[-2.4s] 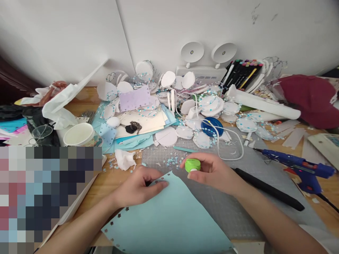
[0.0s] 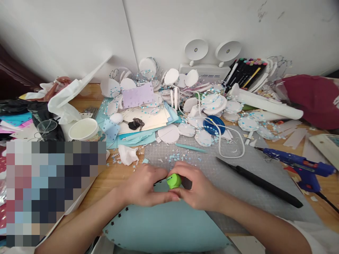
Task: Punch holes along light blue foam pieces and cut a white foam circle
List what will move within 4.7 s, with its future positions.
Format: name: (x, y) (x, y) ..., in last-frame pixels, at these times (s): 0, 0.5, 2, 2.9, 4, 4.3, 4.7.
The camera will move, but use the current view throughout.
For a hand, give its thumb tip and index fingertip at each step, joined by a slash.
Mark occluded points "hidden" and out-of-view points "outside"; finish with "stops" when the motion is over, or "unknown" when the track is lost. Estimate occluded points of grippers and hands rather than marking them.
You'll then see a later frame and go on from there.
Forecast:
large light blue foam sheet: (168, 223) (172, 214) (171, 218) (167, 214) (165, 215) (165, 224) (165, 207)
small green craft punch: (174, 181) (181, 173) (177, 182) (179, 178) (186, 152) (197, 149) (208, 164)
left hand: (176, 198)/(162, 189) (166, 179)/(155, 190) (178, 202)/(177, 174) (168, 182)/(172, 172) (167, 173)/(174, 173) (163, 174)/(169, 173) (121, 200)/(123, 178)
right hand: (171, 188)/(172, 185) (175, 186)/(177, 175) (174, 192)/(176, 184) (174, 189)/(178, 181) (190, 149)/(175, 153) (202, 144)/(188, 148) (215, 168)/(199, 166)

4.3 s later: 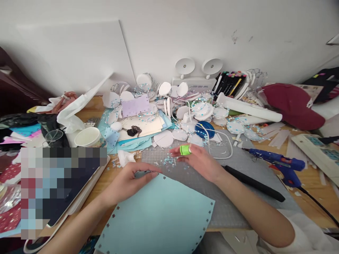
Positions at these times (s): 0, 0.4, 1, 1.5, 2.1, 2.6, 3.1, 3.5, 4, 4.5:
large light blue foam sheet: (158, 216) (159, 203) (198, 243) (171, 216) (171, 206) (175, 205) (176, 205) (177, 206) (177, 206) (178, 209)
small green craft punch: (185, 150) (192, 162) (182, 208) (156, 160) (158, 167) (160, 168) (161, 170) (160, 170) (161, 171) (163, 175)
left hand: (156, 173)/(162, 173) (120, 196)/(122, 178) (183, 226)/(192, 200) (164, 167)/(163, 155) (160, 171)/(164, 161) (162, 174)/(165, 164) (161, 170)/(165, 163) (161, 171)/(164, 164) (161, 173)/(164, 165) (166, 187)/(165, 175)
right hand: (188, 146)/(178, 150) (196, 164)/(186, 164) (180, 225)/(180, 211) (176, 198)/(165, 169) (171, 172)/(185, 181) (172, 175)/(184, 185) (172, 176)/(186, 185) (172, 176)/(185, 186) (172, 177)/(185, 187) (173, 175)/(185, 183)

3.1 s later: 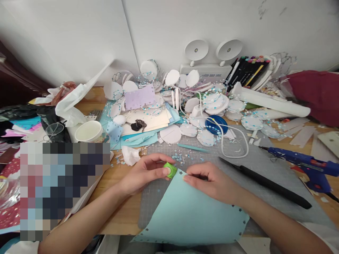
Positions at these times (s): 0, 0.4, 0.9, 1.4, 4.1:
large light blue foam sheet: (188, 210) (189, 211) (189, 211) (190, 215) (181, 218)
left hand: (170, 170)/(175, 163) (170, 172)/(174, 163) (171, 174)/(174, 165) (176, 189)/(174, 176) (175, 179)/(160, 183)
right hand: (183, 177)/(198, 188) (182, 178)/(197, 189) (182, 178)/(197, 189) (183, 176)/(196, 185) (200, 206)/(195, 178)

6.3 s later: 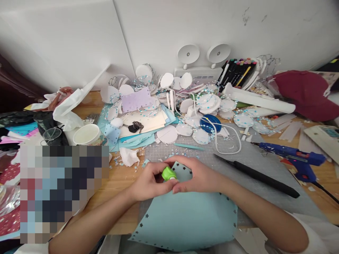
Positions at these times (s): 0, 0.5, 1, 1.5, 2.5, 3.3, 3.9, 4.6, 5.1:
large light blue foam sheet: (185, 214) (189, 210) (186, 214) (189, 210) (190, 212) (190, 212) (189, 202) (191, 215) (186, 212)
small green craft punch: (169, 174) (169, 178) (169, 180) (169, 179) (170, 180) (163, 157) (163, 161) (182, 160) (183, 156)
left hand: (177, 181)/(165, 184) (177, 186)/(163, 186) (176, 189)/(162, 189) (178, 188)/(166, 188) (178, 188)/(164, 188) (161, 148)/(169, 170) (171, 168)/(172, 166) (173, 184)/(169, 178) (167, 174)/(168, 178)
right hand: (173, 194)/(164, 165) (179, 169)/(180, 169) (172, 198)/(166, 170) (180, 176)/(181, 173) (177, 200)/(168, 171) (181, 182)/(181, 180) (187, 159)/(183, 153) (183, 169)/(178, 157) (185, 164)/(179, 154)

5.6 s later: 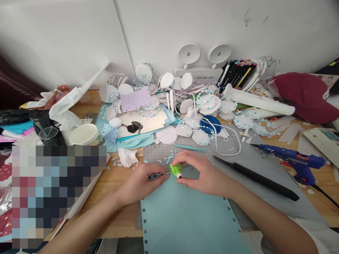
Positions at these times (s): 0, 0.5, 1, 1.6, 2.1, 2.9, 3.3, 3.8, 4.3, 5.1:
large light blue foam sheet: (188, 219) (187, 219) (187, 218) (190, 234) (189, 241) (187, 235) (178, 229) (177, 232) (166, 226) (172, 226)
small green craft punch: (176, 170) (177, 169) (175, 171) (177, 174) (177, 175) (177, 175) (178, 172) (179, 174) (180, 172) (187, 156)
left hand: (168, 176)/(171, 180) (168, 176)/(171, 180) (167, 176)/(170, 181) (169, 178)/(173, 180) (168, 178)/(173, 179) (179, 185)/(168, 177) (176, 191)/(161, 171) (184, 188)/(172, 176) (179, 189)/(165, 168) (180, 185)/(172, 167)
right hand: (181, 179)/(174, 169) (180, 179)/(173, 168) (180, 179)/(171, 168) (178, 187)/(170, 167) (175, 186)/(173, 175) (179, 181)/(179, 178) (176, 182)/(175, 171) (180, 181)/(180, 177) (179, 180)/(175, 171) (184, 164)/(181, 161)

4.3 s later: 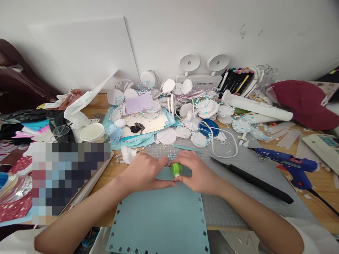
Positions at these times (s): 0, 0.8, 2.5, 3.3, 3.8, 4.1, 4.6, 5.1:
large light blue foam sheet: (160, 213) (165, 213) (141, 76) (117, 84) stops
small green craft punch: (176, 169) (183, 155) (198, 158) (190, 154) (193, 155) (201, 155) (190, 161) (189, 161)
left hand: (174, 184)/(163, 166) (176, 181)/(170, 165) (102, 69)/(99, 53) (122, 107)/(118, 112) (122, 130)/(124, 123) (182, 192)/(193, 171) (118, 154)/(131, 141) (131, 142)/(133, 138)
right hand: (175, 177)/(172, 168) (179, 162)/(178, 159) (192, 147)/(188, 156) (182, 151)/(177, 142) (186, 151)/(180, 147) (194, 148)/(186, 143) (185, 156)/(177, 154) (183, 156)/(176, 154)

